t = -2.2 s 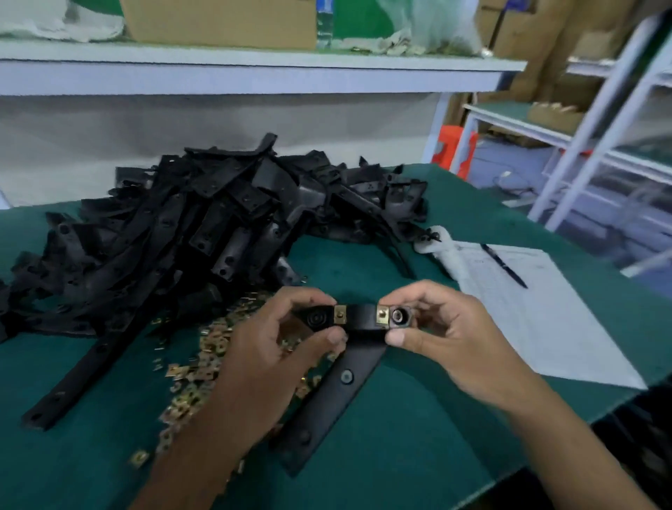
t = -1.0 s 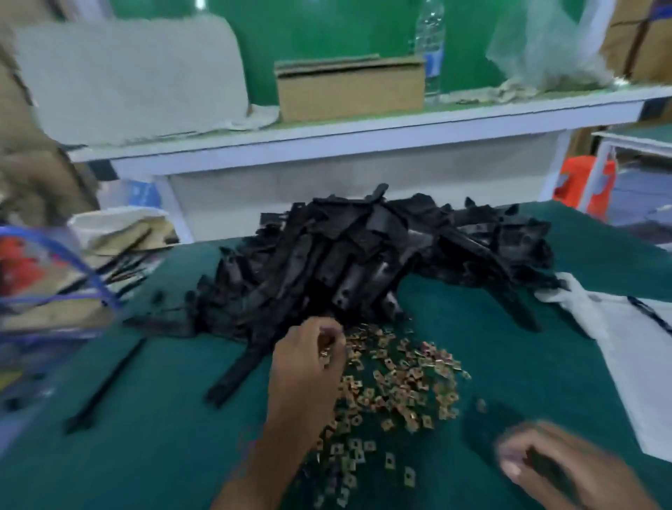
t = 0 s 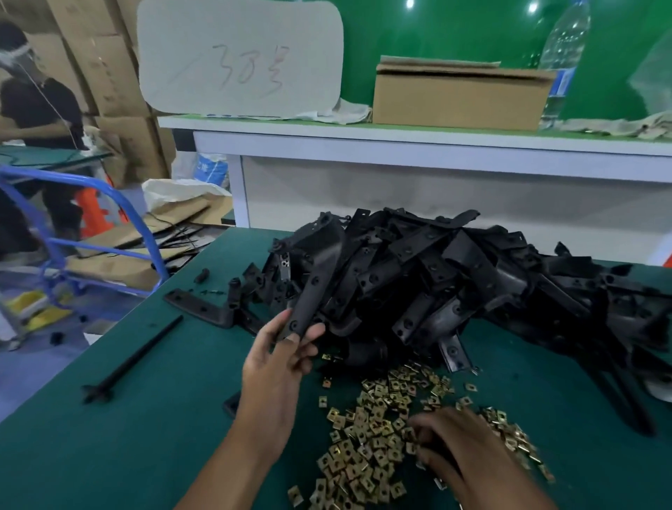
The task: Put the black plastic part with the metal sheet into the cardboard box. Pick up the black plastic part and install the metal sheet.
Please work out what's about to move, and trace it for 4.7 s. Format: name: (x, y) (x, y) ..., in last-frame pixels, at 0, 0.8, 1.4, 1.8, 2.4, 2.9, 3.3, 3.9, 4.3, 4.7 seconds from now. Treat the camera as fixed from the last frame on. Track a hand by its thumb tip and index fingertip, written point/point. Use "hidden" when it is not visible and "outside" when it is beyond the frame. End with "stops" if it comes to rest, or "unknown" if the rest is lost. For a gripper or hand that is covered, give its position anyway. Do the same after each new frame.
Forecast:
black plastic bracket: (320, 273) (374, 326) (346, 396) (367, 424) (370, 431) (372, 435) (375, 437) (387, 461) (397, 481) (395, 482)
left hand: (293, 334)/(288, 312) (364, 387)/(348, 326) (359, 364)/(350, 389) (372, 374)/(361, 410) (383, 380)/(389, 396) (386, 382)/(396, 389) (390, 387)/(402, 391) (409, 419)/(402, 407) (428, 448)/(416, 426) (426, 441)/(417, 421)
right hand: (407, 451)/(399, 423) (414, 488)/(406, 448) (413, 467)/(406, 459) (409, 477)/(403, 463) (407, 456)/(399, 455) (421, 449)/(409, 441) (431, 436)/(413, 421) (468, 406)/(446, 382) (464, 398)/(454, 394) (458, 399)/(460, 414)

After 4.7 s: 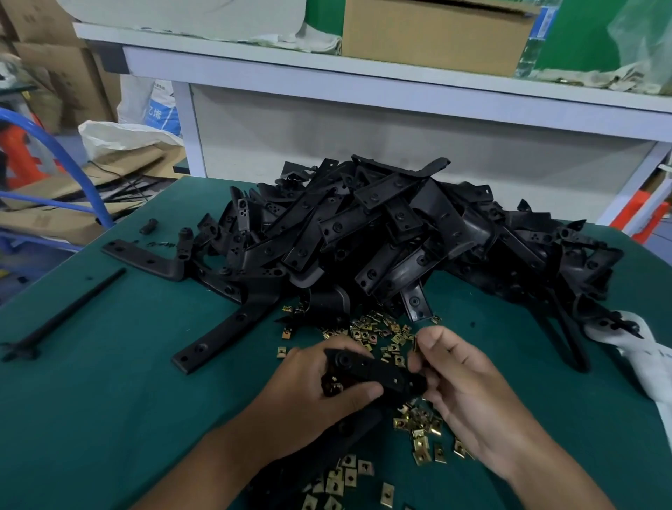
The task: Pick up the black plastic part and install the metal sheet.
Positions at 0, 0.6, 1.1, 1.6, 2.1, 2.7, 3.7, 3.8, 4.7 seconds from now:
black plastic bracket: (346, 423) (345, 439) (345, 443) (344, 440) (344, 441) (341, 423) (344, 414) stops
small brass metal clip: (417, 340) (395, 358) (384, 370) (385, 366) (383, 368) (367, 350) (363, 353) (363, 354) (358, 349)
small brass metal clip: hidden hidden hidden hidden hidden hidden (416, 338) (413, 341) (394, 358)
left hand: (382, 383)/(375, 365) (386, 401)/(391, 389) (388, 404)/(390, 395) (386, 402)/(392, 388) (385, 402)/(373, 363) (373, 378)/(369, 340) (370, 366)/(365, 339) (371, 368)/(366, 340) (367, 362)/(360, 337)
right hand: (416, 343)/(417, 357) (402, 359)/(398, 351) (387, 364)/(389, 367) (393, 362)/(389, 366) (402, 349)/(390, 363) (431, 353)/(409, 332) (424, 341)/(419, 323) (421, 339)/(412, 325) (410, 346)/(393, 347)

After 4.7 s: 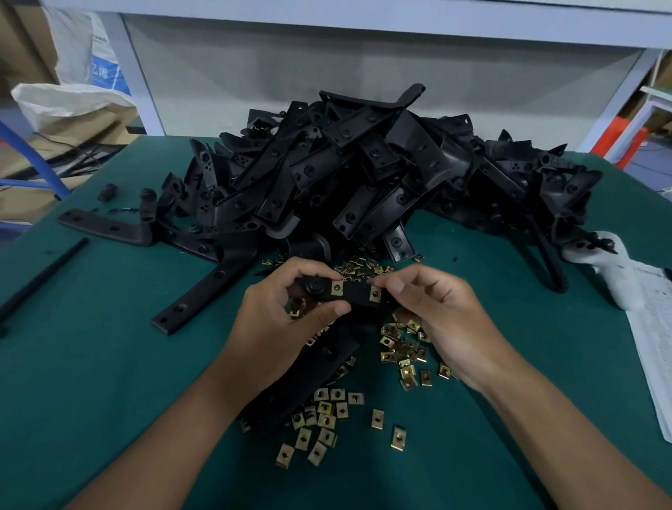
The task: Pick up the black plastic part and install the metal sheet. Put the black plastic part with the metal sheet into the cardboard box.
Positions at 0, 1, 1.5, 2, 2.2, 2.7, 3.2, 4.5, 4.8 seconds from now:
black plastic bracket: (326, 351) outside hidden hidden hidden hidden hidden hidden hidden
black plastic bracket: (222, 274) hidden hidden (214, 264) (220, 265) (280, 277) (354, 321) (343, 381) (345, 383)
small brass metal clip: (337, 288) outside hidden hidden hidden hidden hidden hidden hidden
small brass metal clip: hidden hidden hidden hidden hidden hidden (415, 277) (372, 303) (369, 305)

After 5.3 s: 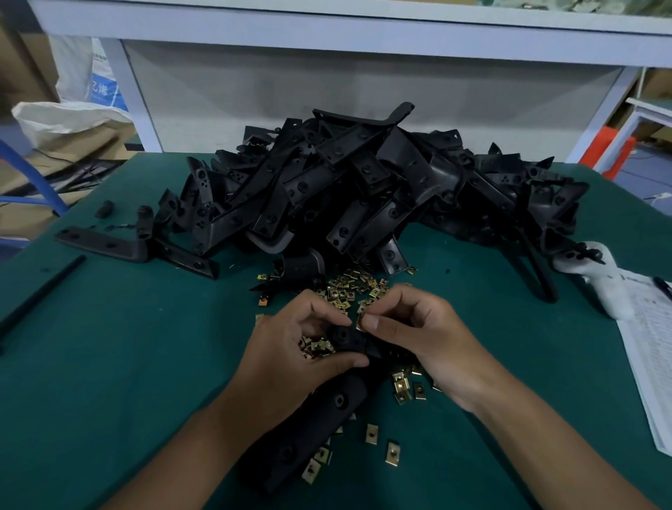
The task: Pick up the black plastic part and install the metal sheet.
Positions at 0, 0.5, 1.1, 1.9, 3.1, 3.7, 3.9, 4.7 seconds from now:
black plastic bracket: (334, 402) (330, 397) (326, 382) (328, 354) (332, 365) (333, 372) (335, 377) (335, 383)
small brass metal clip: (360, 323) (362, 319) (352, 310) (330, 302) (323, 308) (327, 314) (333, 320) (339, 326)
small brass metal clip: hidden hidden hidden hidden (393, 283) (388, 294) (386, 295) (375, 313)
left hand: (368, 363)/(347, 322) (370, 359)/(359, 301) (360, 343)/(351, 299) (336, 322)/(336, 298) (352, 332)/(326, 303) (358, 339)/(332, 307) (361, 344)/(337, 311) (365, 349)/(343, 314)
right hand: (363, 323)/(367, 319) (370, 312)/(366, 319) (376, 303)/(364, 297) (403, 290)/(392, 271) (395, 291)/(383, 283) (388, 292)/(387, 301) (389, 296)/(386, 295) (373, 308)/(367, 306)

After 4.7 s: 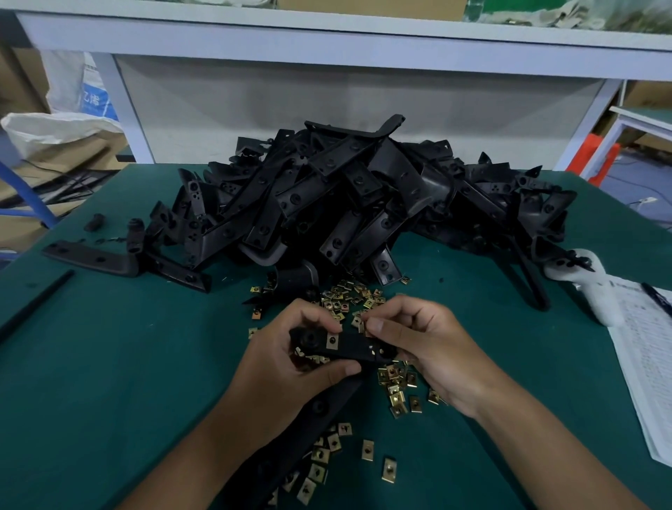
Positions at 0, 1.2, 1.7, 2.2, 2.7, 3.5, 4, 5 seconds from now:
black plastic bracket: (330, 400) (328, 386) (344, 389) (338, 381) (372, 358) (392, 353) (398, 356) outside
small brass metal clip: (333, 341) (318, 329) (317, 343) hidden hidden (360, 310) (359, 312) outside
small brass metal clip: (369, 327) (358, 329) (357, 329) (348, 321) hidden hidden hidden outside
left hand: (359, 364)/(337, 328) (350, 349)/(320, 318) (355, 355)/(345, 312) (337, 320)/(342, 313) (371, 317)/(365, 319) (378, 336)/(361, 307) (378, 337)/(367, 307) outside
right hand: (366, 322)/(360, 319) (352, 344)/(352, 316) (360, 341)/(357, 313) (349, 352)/(355, 317) (367, 327)/(366, 320) (379, 296)/(365, 310) (379, 303)/(365, 320) outside

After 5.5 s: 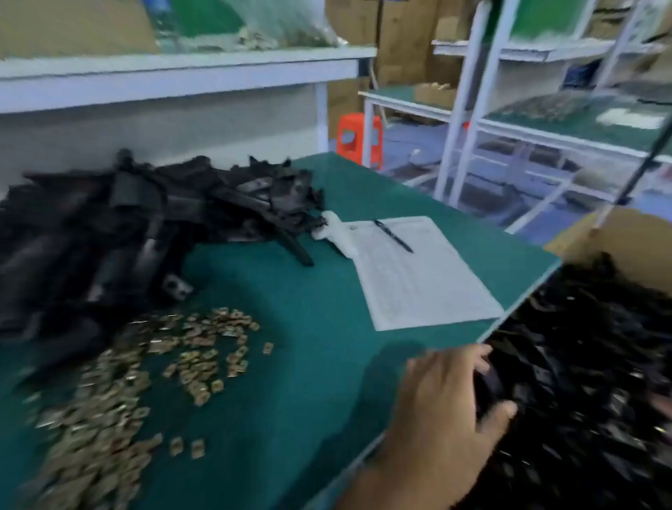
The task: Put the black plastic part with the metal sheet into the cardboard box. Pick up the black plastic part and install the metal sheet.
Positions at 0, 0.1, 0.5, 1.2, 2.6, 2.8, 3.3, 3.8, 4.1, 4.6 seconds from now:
black plastic bracket: hidden hidden outside outside (5, 396) (1, 402) (18, 422) (5, 423) (22, 420) (53, 409)
small brass metal clip: hidden hidden hidden hidden (131, 323) (131, 328) (128, 334) (127, 318) (135, 312) (113, 330)

